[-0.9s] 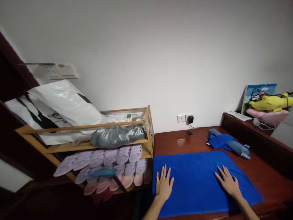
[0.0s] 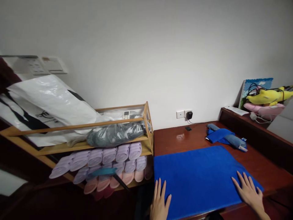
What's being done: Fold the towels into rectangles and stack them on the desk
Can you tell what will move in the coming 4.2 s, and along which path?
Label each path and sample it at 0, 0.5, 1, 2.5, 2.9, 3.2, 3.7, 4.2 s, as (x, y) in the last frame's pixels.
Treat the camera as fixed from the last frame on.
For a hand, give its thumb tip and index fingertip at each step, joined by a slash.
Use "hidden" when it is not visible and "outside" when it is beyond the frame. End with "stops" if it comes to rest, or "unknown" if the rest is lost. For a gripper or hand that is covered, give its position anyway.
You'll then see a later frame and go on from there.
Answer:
blue towel: (199, 178) (199, 178) (199, 178) (201, 173) (187, 181) (189, 183) (186, 170) (186, 154)
left hand: (167, 194)/(165, 180) (168, 199)/(167, 185) (172, 193)/(171, 180) (191, 154)/(188, 152) (175, 148)/(174, 145) (163, 140)/(162, 138) (155, 131)/(155, 131) (158, 126)/(157, 125)
right hand: (234, 181)/(237, 173) (229, 171)/(232, 164) (230, 168)/(233, 162) unknown

